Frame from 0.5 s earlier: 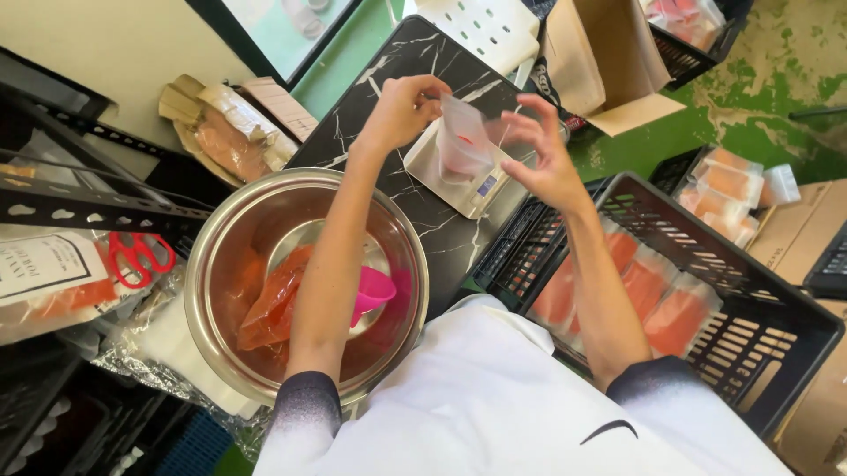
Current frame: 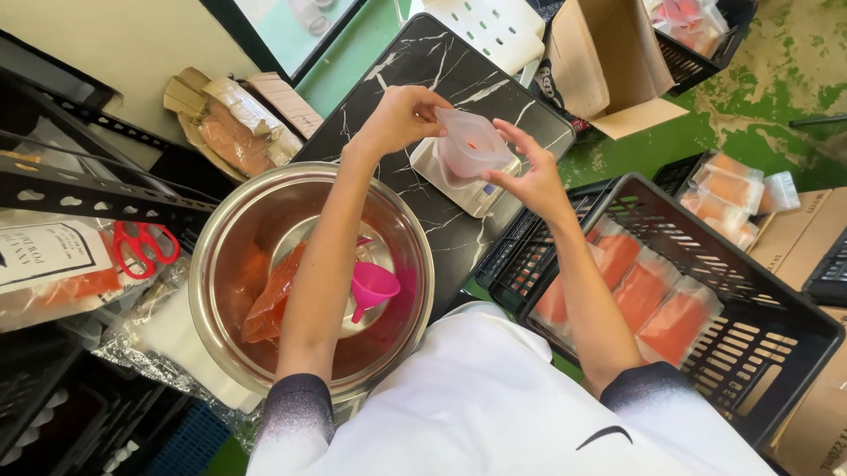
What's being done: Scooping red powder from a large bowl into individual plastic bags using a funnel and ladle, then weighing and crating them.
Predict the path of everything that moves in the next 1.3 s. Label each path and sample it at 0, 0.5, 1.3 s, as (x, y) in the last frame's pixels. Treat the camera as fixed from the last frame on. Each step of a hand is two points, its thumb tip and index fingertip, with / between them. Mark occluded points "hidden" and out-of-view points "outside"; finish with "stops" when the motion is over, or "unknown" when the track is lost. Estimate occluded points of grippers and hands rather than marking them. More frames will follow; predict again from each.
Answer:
left hand: (446, 132)/(453, 114) (460, 132)/(450, 129) (453, 143)/(458, 131)
right hand: (480, 175)/(495, 123) (496, 142)/(495, 136) (485, 149)/(484, 141)

